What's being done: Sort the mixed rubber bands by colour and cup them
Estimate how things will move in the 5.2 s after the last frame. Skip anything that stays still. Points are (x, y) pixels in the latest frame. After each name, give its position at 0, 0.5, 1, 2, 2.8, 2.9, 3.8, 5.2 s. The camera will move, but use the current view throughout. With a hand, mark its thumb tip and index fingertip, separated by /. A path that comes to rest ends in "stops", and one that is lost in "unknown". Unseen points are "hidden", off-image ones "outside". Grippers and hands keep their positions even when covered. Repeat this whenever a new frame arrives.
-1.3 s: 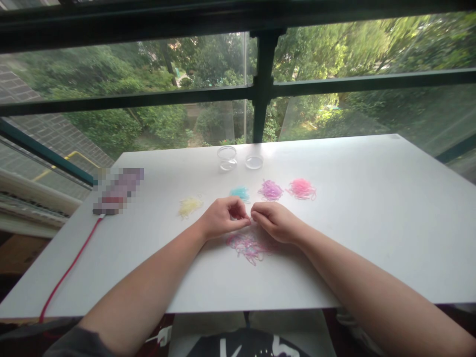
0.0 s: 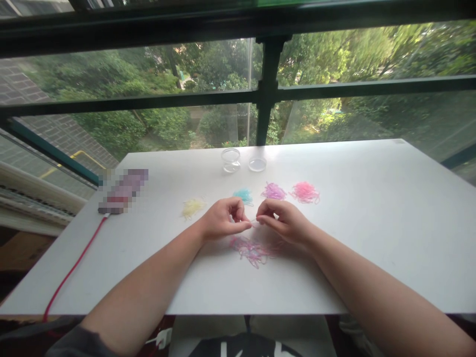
left hand: (251, 226)/(237, 219) (242, 220)/(233, 217) (199, 190)/(201, 189) (193, 197)/(194, 199) (238, 213)/(242, 210) (246, 218)/(250, 213) (249, 229)/(248, 229) (247, 222)/(245, 221)
right hand: (259, 219)/(261, 221) (275, 195)/(279, 201) (260, 224)/(263, 226) (262, 212)/(264, 217) (256, 221)/(256, 222) (256, 221)/(257, 221) (281, 203)/(275, 209) (261, 222)/(256, 222)

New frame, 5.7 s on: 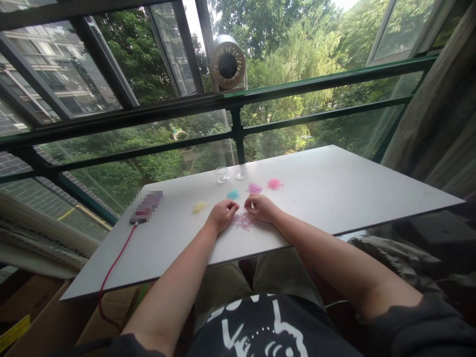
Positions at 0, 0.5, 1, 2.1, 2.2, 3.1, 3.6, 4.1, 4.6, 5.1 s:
left hand: (237, 207)/(238, 209) (239, 211)/(239, 209) (238, 209)/(238, 211) (239, 209)/(239, 212) (239, 209)/(239, 212) (234, 206)/(236, 209) (234, 206)/(237, 209) (228, 206)/(230, 207) (225, 214)/(230, 210) (225, 213)/(230, 210)
right hand: (249, 209)/(246, 210) (249, 209)/(246, 209) (255, 201)/(249, 202) (246, 209)/(245, 208) (246, 209)/(245, 209) (262, 196)/(261, 199) (281, 188)/(280, 189) (272, 200)/(270, 202) (248, 210)/(248, 209) (250, 207)/(250, 209)

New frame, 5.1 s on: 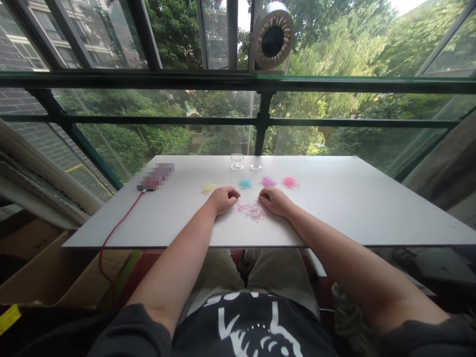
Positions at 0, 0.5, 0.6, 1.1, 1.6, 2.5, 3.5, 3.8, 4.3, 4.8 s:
left hand: (234, 200)/(239, 198) (235, 202)/(239, 200) (235, 201)/(238, 201) (235, 200)/(239, 201) (235, 199)/(238, 199) (240, 205)/(241, 202) (246, 206)/(246, 207) (247, 203)/(245, 204) (246, 199)/(245, 200) (246, 201)/(246, 200)
right hand: (261, 199)/(260, 201) (270, 185)/(269, 188) (269, 186)/(268, 188) (271, 183)/(269, 185) (274, 183)/(264, 180) (264, 206)/(261, 205) (263, 201)/(261, 202) (265, 204)/(262, 203) (259, 206)/(256, 206) (259, 201)/(254, 199)

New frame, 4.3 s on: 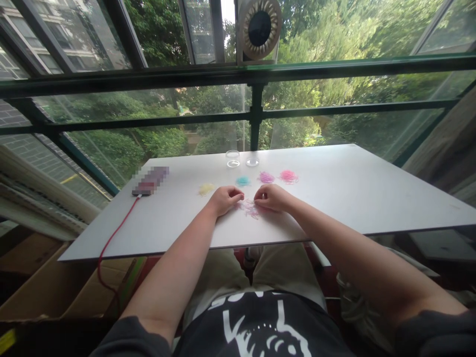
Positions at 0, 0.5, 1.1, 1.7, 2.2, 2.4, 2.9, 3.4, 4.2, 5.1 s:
left hand: (244, 197)/(244, 198) (244, 199)/(244, 197) (245, 197)/(242, 194) (239, 202)/(238, 196) (235, 202)/(238, 200) (235, 202)/(236, 200) (233, 199)/(235, 197) (240, 197)/(238, 198) (237, 198)/(240, 192) (240, 196)/(240, 198)
right hand: (258, 203)/(255, 202) (257, 197)/(252, 196) (246, 196)/(243, 194) (248, 196)/(246, 197) (244, 202)/(238, 205) (244, 203)/(238, 207) (244, 200)/(240, 204) (244, 194)/(241, 196) stops

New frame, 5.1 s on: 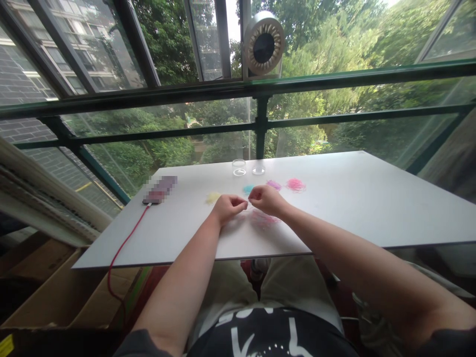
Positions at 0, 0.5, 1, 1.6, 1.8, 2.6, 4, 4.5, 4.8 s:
blue rubber band: (248, 203) (255, 203) (258, 192) (249, 185) (249, 182) hidden hidden hidden hidden
left hand: (248, 205)/(247, 207) (245, 204)/(244, 205) (246, 194)/(245, 195) (247, 186)/(248, 186) (244, 183)/(246, 183) (250, 203)/(255, 204) (215, 192)/(215, 192) (225, 190)/(228, 187) (256, 210)/(261, 207)
right hand: (252, 202)/(250, 202) (261, 205)/(255, 205) (263, 194)/(258, 195) (251, 185)/(251, 186) (252, 180)/(250, 182) (268, 204)/(265, 206) (285, 210)/(279, 213) (272, 230)/(271, 213) (271, 222)/(267, 217)

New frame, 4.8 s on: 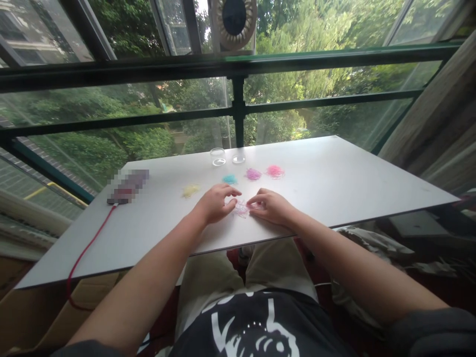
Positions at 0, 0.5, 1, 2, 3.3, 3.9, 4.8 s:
small bunch of pink rubber bands: hidden hidden hidden (264, 209) (285, 165) hidden hidden
left hand: (235, 201)/(240, 197) (236, 204)/(241, 203) (238, 208)/(242, 207) (230, 202)/(236, 202) (228, 202)/(234, 202) (228, 201)/(234, 201) (221, 199)/(223, 193)
right hand: (251, 211)/(248, 206) (256, 209)/(250, 206) (254, 214)/(245, 205) (271, 188)/(258, 191) (287, 161)/(284, 163) (269, 167)/(270, 159) (254, 189)/(248, 187)

